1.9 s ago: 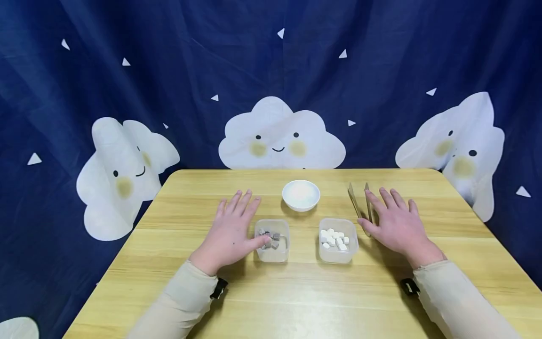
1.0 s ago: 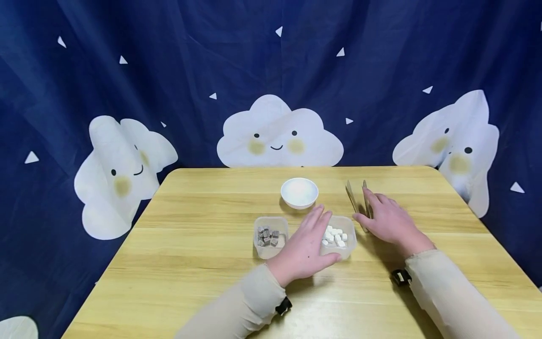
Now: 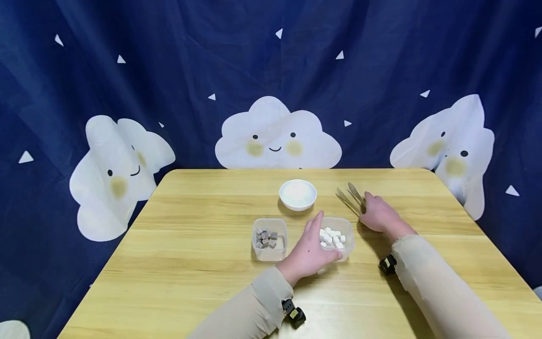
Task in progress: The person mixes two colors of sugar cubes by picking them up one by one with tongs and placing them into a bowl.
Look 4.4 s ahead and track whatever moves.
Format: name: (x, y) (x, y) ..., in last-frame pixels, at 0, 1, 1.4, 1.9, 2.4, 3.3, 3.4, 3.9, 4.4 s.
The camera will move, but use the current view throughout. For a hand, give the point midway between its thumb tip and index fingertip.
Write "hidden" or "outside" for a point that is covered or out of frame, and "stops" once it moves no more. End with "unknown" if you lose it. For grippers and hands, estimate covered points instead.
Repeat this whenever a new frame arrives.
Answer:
metal tongs: (356, 203) (358, 203) (360, 201) (356, 211) (351, 222) (344, 231) (343, 231) (343, 229) (346, 221)
right hand: (363, 205) (365, 210) (363, 208) (361, 214) (356, 221) (349, 232) (349, 233) (350, 230) (354, 223)

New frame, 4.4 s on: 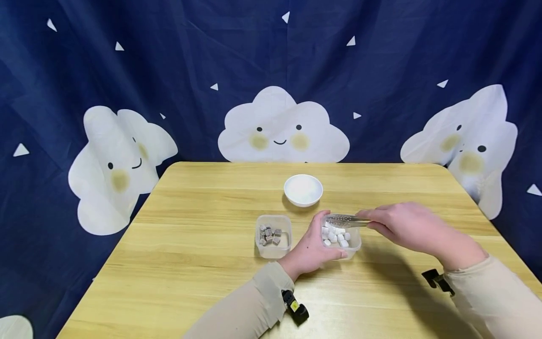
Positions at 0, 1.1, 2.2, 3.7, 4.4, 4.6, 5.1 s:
metal tongs: (354, 221) (333, 195) (344, 199) (355, 223) (354, 225) stops
white sugar cube: (329, 224) (311, 195) (307, 197) stops
right hand: (363, 223) (338, 197) (350, 201) (366, 224) (362, 227) stops

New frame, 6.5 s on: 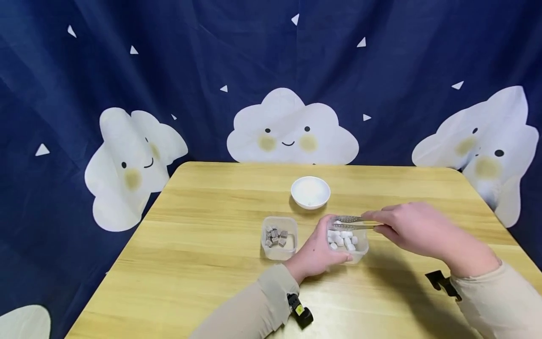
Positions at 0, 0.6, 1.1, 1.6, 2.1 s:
metal tongs: (360, 223) (347, 201) (339, 197) stops
white sugar cube: (337, 222) (323, 199) (318, 197) (315, 196) hidden
right hand: (370, 225) (354, 202) (344, 199) stops

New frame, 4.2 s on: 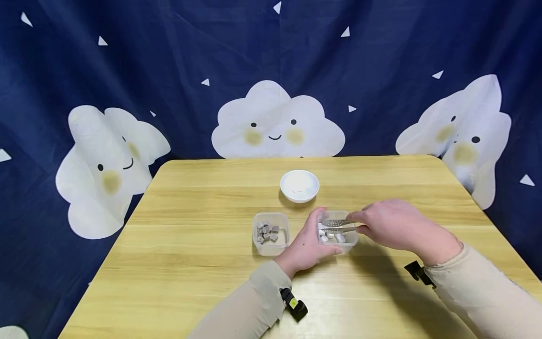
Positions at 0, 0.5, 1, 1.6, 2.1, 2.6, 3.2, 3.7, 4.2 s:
metal tongs: (347, 225) (346, 224) (351, 209) (333, 188) (321, 188) (321, 187) (335, 192) (348, 211) (344, 220)
white sugar cube: (324, 226) (324, 225) (326, 210) (310, 188) (301, 189) (300, 189) hidden hidden hidden
right hand: (355, 230) (355, 227) (359, 212) (336, 192) (326, 191) (325, 191) (340, 194) (355, 213) (351, 224)

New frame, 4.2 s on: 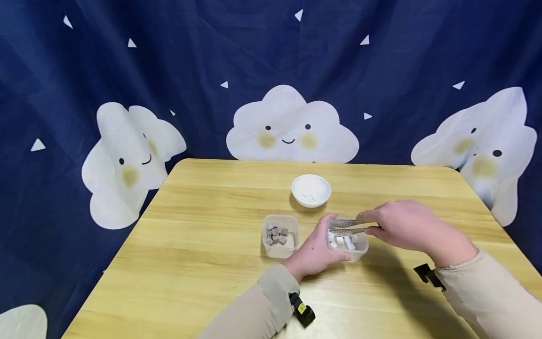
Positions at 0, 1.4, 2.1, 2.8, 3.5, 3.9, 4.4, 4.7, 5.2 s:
metal tongs: (356, 226) (364, 224) (355, 198) (343, 196) (343, 197) (351, 201) (361, 216) (359, 227) (354, 233)
white sugar cube: (334, 230) (337, 222) (330, 196) (321, 196) (320, 196) hidden hidden hidden hidden
right hand: (363, 230) (372, 227) (361, 202) (348, 199) (347, 200) (357, 204) (367, 218) (366, 230) (360, 239)

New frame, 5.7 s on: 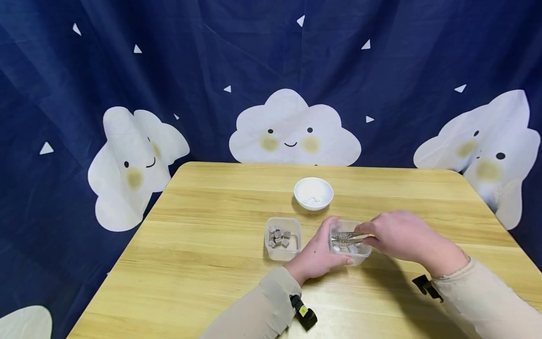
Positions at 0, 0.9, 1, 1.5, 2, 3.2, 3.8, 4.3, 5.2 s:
metal tongs: (357, 237) (361, 228) (362, 224) (353, 204) (342, 195) (360, 207) (360, 224) (360, 231) (359, 236)
white sugar cube: (340, 242) (338, 230) (339, 226) (329, 205) (321, 195) hidden hidden hidden hidden
right hand: (363, 242) (368, 231) (369, 227) (360, 207) (347, 197) (364, 209) (367, 226) (369, 235) (366, 239)

